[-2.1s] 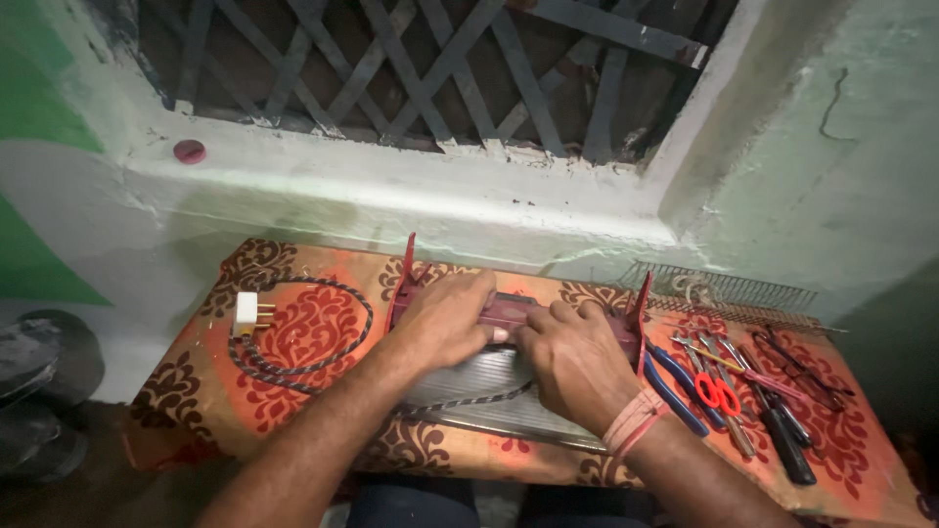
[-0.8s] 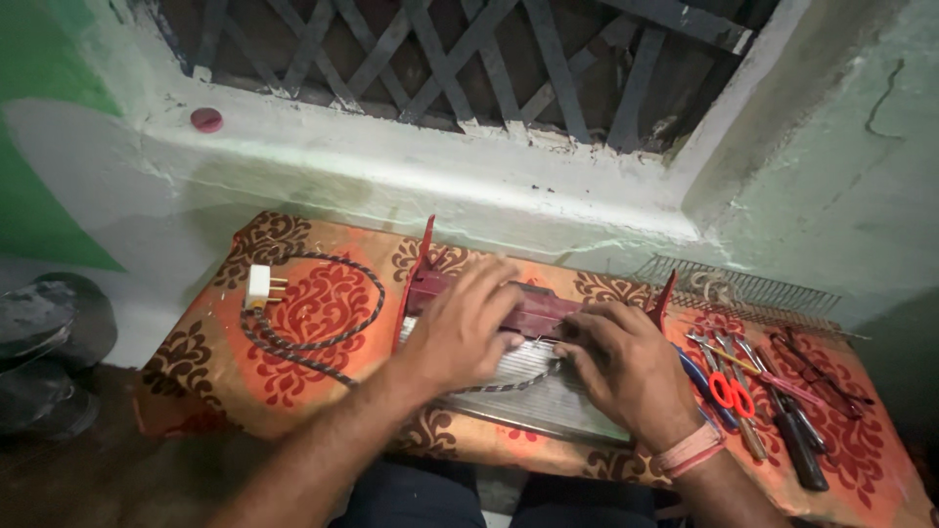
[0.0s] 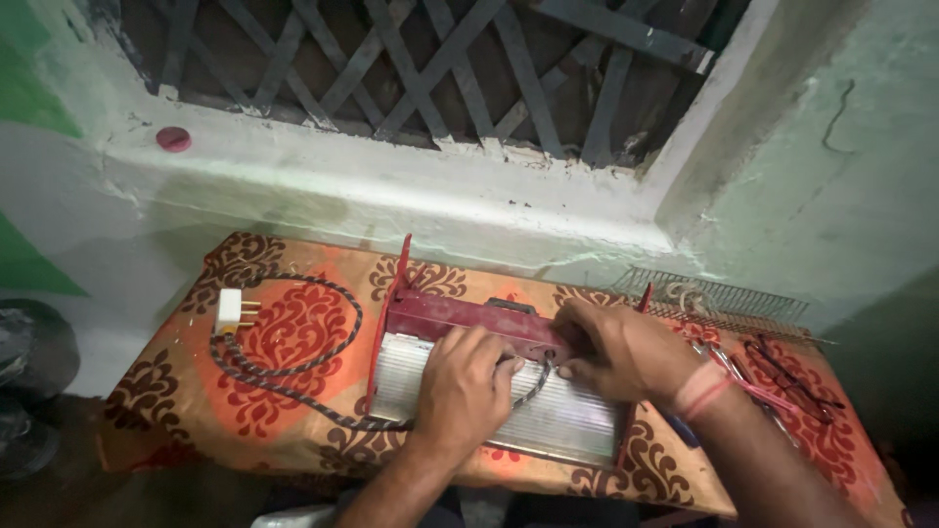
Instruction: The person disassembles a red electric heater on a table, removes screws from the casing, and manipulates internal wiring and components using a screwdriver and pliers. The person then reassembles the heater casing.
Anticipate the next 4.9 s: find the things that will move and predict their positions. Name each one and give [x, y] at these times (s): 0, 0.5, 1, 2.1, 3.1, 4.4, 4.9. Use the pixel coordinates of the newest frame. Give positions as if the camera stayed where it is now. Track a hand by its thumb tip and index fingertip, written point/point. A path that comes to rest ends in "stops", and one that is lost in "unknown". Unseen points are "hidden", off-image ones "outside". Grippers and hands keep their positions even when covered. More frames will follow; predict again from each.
left hand: [514, 362]/[505, 358] [513, 366]/[506, 360] [515, 363]/[502, 368] [514, 368]/[507, 357] [518, 335]/[550, 315] [528, 339]/[535, 340] [524, 337]/[544, 333]
right hand: [569, 373]/[561, 330] [565, 372]/[550, 315] [565, 367]/[547, 315] [570, 367]/[549, 316] [570, 366]/[553, 313] [568, 366]/[559, 320] [570, 366]/[561, 324]

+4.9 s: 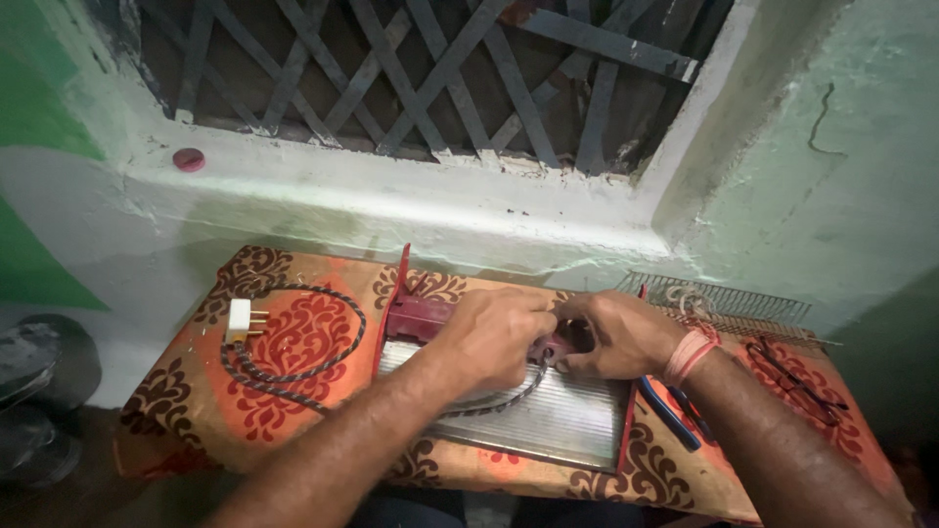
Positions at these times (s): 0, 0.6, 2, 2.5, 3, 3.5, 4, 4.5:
left hand: [518, 341]/[538, 337] [525, 353]/[539, 344] [514, 380]/[508, 373] [511, 383]/[505, 377] [513, 397]/[511, 388] [507, 390]/[506, 387] [496, 365]/[509, 382] [527, 390]/[509, 390]

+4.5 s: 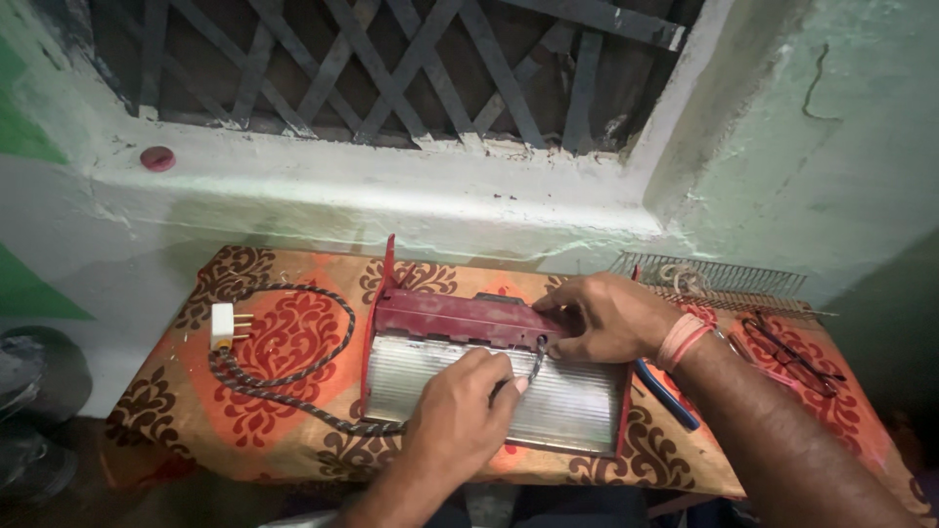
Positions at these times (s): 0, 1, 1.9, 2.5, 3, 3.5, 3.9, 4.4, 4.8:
red electric heater: [496, 367] [499, 368] [490, 361] [491, 357] [502, 346] stops
small metal screw: hidden hidden hidden [652, 354] [632, 347] [623, 345] [614, 356] [621, 362] [619, 362]
left hand: [524, 382]/[505, 382] [451, 382]/[453, 358] [459, 337]/[465, 285] [595, 365]/[591, 298] [609, 369]/[610, 309] [604, 366]/[606, 310] [600, 359]/[602, 314] [599, 368]/[597, 318] [598, 369]/[592, 321]
right hand: [555, 353]/[539, 303] [546, 365]/[531, 308] [682, 377]/[680, 372] [661, 364]/[662, 360] [643, 354]/[638, 345] [634, 356]/[628, 345] [631, 372]/[623, 360] stops

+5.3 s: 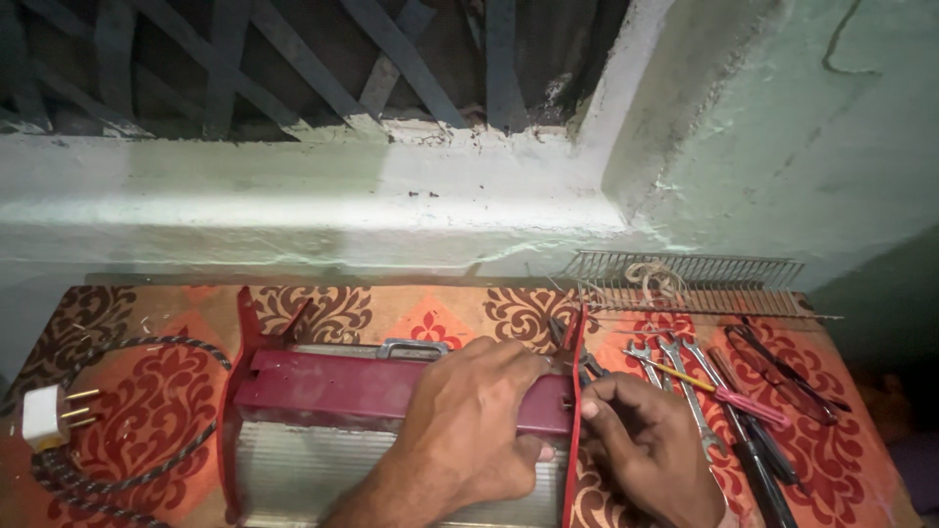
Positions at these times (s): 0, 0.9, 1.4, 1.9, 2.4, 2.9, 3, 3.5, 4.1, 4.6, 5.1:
red electric heater: [403, 436] [401, 442] [394, 444] [392, 475] [392, 475] [392, 475] [392, 475] [392, 475] [392, 475] [392, 475] [421, 430]
small metal screw: hidden hidden hidden hidden hidden hidden hidden hidden outside [272, 521] [266, 389]
left hand: [535, 452]/[538, 376] [535, 452]/[540, 377] [542, 454]/[541, 377] outside/[468, 501] outside outside outside outside outside [246, 527]/[241, 525] [242, 392]/[254, 381]
right hand: [589, 411]/[580, 409] [589, 421]/[581, 401] [589, 415]/[557, 410] [593, 450]/[592, 433] outside outside [584, 498]/[579, 468] [600, 466]/[606, 446] outside [308, 512]/[300, 487] [298, 440]/[309, 345]

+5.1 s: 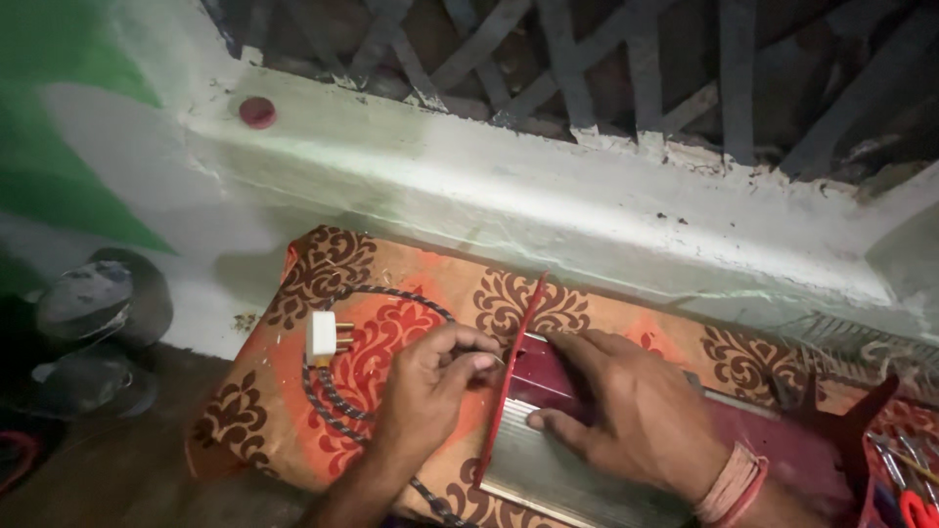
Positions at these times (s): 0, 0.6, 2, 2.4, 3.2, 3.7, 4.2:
red electric heater: [675, 452] [691, 444] [688, 430] stops

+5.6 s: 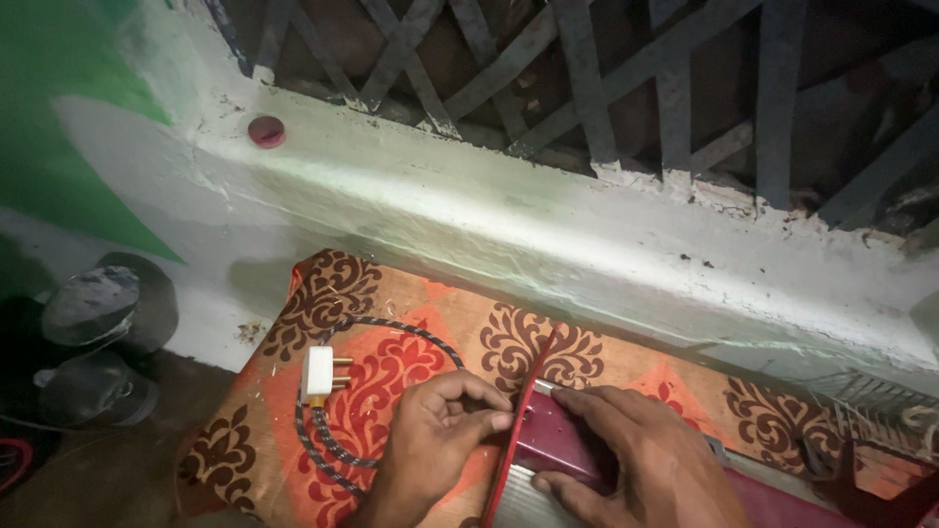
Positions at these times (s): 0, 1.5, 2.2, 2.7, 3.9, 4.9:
red electric heater: [704, 500] [707, 513] [716, 527] outside [659, 504] outside
small metal screw: [514, 415] [511, 404] [506, 407] [497, 404] hidden hidden
left hand: [499, 417]/[502, 404] [497, 407]/[505, 394] [502, 407]/[503, 414] [489, 408]/[496, 403] [506, 400]/[494, 345] outside/[842, 483]
right hand: [556, 488]/[566, 392] [551, 484]/[562, 392] [551, 491]/[557, 390] [552, 490]/[557, 384] outside outside

